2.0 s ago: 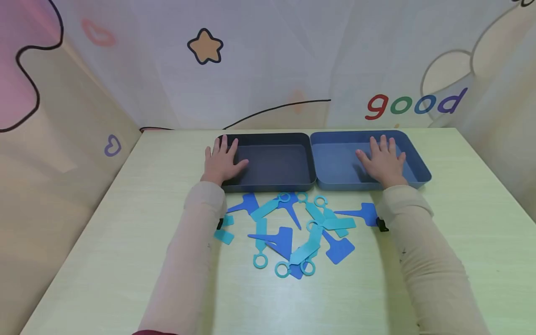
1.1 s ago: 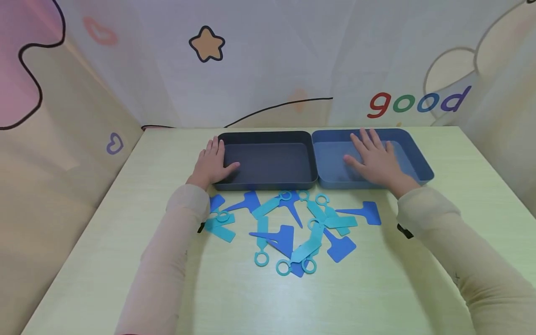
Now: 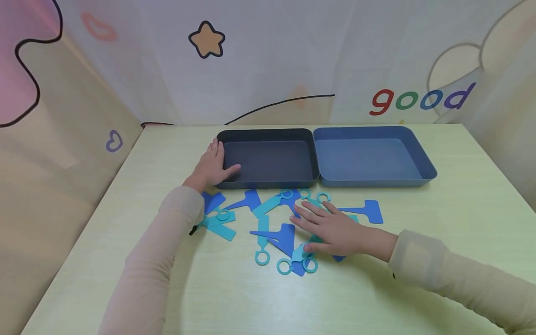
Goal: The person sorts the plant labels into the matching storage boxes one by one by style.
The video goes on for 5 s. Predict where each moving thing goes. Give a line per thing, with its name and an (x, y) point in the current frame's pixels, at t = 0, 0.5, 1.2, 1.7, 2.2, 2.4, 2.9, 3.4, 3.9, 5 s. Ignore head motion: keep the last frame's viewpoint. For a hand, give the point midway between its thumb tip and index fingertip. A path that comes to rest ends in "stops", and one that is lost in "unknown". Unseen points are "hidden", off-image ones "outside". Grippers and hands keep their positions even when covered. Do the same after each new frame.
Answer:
teal ring-top plant label: (301, 253) (301, 253) (302, 255) (302, 256) (309, 223) (317, 206) (331, 158) (338, 151) (344, 155) (341, 156)
right hand: (298, 228) (303, 243) (308, 244) (311, 240) (318, 213) (323, 199) (337, 163) (341, 156) (349, 158) (342, 148)

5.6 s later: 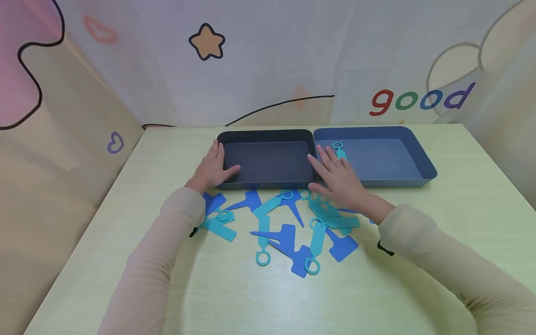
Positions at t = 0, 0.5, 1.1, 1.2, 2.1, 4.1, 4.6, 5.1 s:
teal ring-top plant label: (338, 222) (338, 222) (338, 222) (333, 221) (334, 220) (332, 201) (340, 171) (354, 154)
right hand: (311, 170) (315, 208) (332, 221) (333, 221) (337, 216) (330, 197) (338, 169) (352, 154)

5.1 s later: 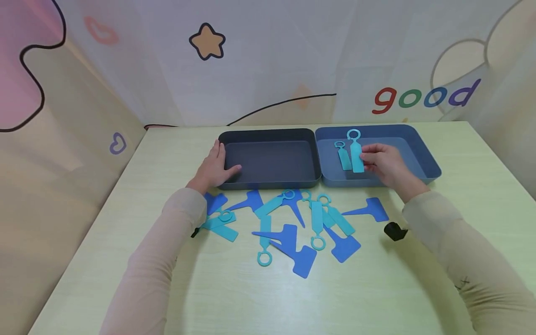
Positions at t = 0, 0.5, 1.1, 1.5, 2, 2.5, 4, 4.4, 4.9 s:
right hand: (354, 153) (359, 151) (360, 156) (359, 159) (359, 160) (355, 155) (318, 211) stops

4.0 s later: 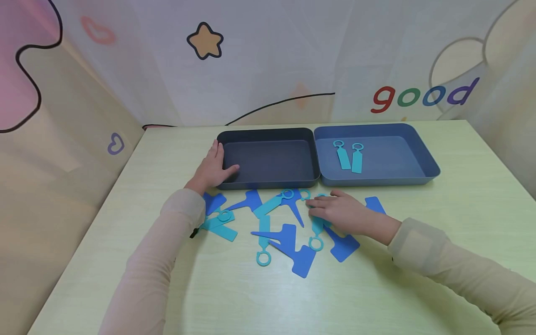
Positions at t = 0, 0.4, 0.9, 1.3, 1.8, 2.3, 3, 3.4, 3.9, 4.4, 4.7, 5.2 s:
teal ring-top plant label: (317, 224) (318, 225) (319, 225) (322, 227) (322, 199) (338, 152) (368, 141) (370, 146) (370, 152) stops
right hand: (317, 210) (318, 212) (321, 211) (325, 211) (328, 191) (344, 160) (365, 153) (367, 157) (368, 160) (369, 160) (373, 160) (373, 147)

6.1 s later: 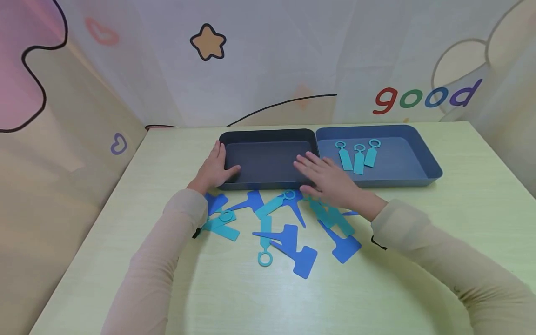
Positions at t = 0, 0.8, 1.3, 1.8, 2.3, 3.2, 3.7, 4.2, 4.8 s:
teal ring-top plant label: (273, 205) (273, 205) (268, 210) (271, 208) (279, 202) (329, 150) (366, 149) (379, 158) (380, 162)
right hand: (300, 174) (276, 208) (277, 207) (282, 208) (289, 199) (330, 146) (366, 145) (377, 155) (384, 158)

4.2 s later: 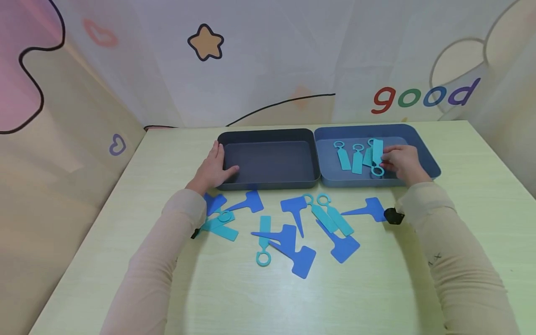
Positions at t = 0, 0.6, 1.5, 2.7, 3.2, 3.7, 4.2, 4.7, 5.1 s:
teal ring-top plant label: (321, 215) (321, 215) (321, 215) (321, 215) (321, 215) (317, 210) (318, 206) (323, 195) (335, 186)
right hand: (376, 155) (382, 158) (380, 151) (317, 203) (318, 209) (320, 213) (323, 208) (333, 190) (331, 181)

